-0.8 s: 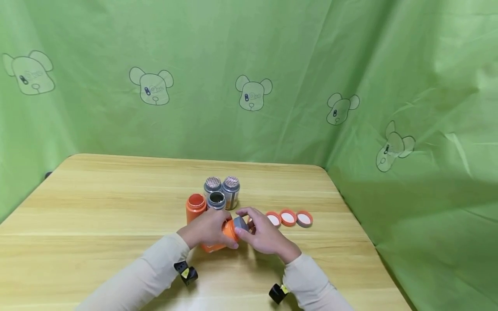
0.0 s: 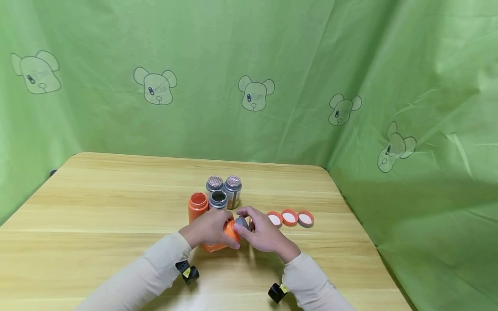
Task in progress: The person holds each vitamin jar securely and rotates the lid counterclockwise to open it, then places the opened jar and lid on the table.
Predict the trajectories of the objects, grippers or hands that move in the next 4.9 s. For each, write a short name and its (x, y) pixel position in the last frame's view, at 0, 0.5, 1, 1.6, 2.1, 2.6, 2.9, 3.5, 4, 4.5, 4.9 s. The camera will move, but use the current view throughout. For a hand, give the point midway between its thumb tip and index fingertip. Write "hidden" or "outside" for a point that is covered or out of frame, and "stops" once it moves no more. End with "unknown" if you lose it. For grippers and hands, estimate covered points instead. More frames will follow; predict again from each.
orange vitamin jar with foil seal: (222, 237) (222, 237) (222, 237) (221, 237) (221, 238) (222, 237) (221, 238) (220, 237) (220, 232) (208, 213) (195, 190)
gray and orange lid: (241, 225) (242, 225) (241, 226) (241, 226) (241, 226) (241, 226) (241, 226) (243, 223) (254, 216) (278, 211) (287, 211)
left hand: (248, 234) (248, 234) (248, 235) (248, 235) (247, 235) (249, 235) (247, 234) (247, 234) (245, 224) (233, 205) (218, 181)
right hand: (248, 218) (247, 217) (248, 218) (248, 216) (247, 220) (246, 218) (246, 219) (249, 218) (259, 213) (283, 207) (297, 209)

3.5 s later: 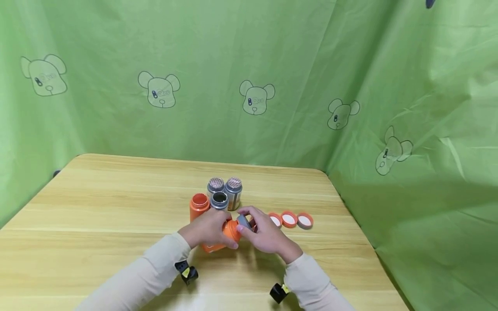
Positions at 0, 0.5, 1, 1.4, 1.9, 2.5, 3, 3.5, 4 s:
orange vitamin jar with foil seal: (221, 237) (221, 232) (209, 212) (197, 190) (178, 180) (178, 196) (182, 195) (190, 196) (195, 193)
gray and orange lid: (244, 224) (254, 216) (278, 212) (286, 213) (308, 208) (321, 220) (318, 221) (309, 221) (298, 220)
orange lid with white liner: hidden hidden (258, 223) (258, 223) (258, 223) (258, 223) (255, 224) (247, 226) (246, 227)
gray and orange lid: (275, 220) (275, 220) (275, 220) (275, 220) (275, 220) (275, 220) (271, 222) (263, 220) (260, 220)
orange lid with white liner: (289, 219) (289, 219) (289, 219) (289, 219) (289, 219) (289, 219) (287, 220) (276, 215) (267, 208)
gray and orange lid: (305, 221) (305, 221) (305, 221) (305, 221) (305, 221) (305, 221) (303, 221) (291, 219) (281, 219)
left hand: (247, 235) (245, 225) (234, 205) (219, 182) (196, 170) (193, 185) (197, 187) (200, 181) (205, 183)
right hand: (249, 218) (260, 214) (283, 209) (296, 210) (318, 210) (332, 222) (329, 219) (318, 218) (308, 217)

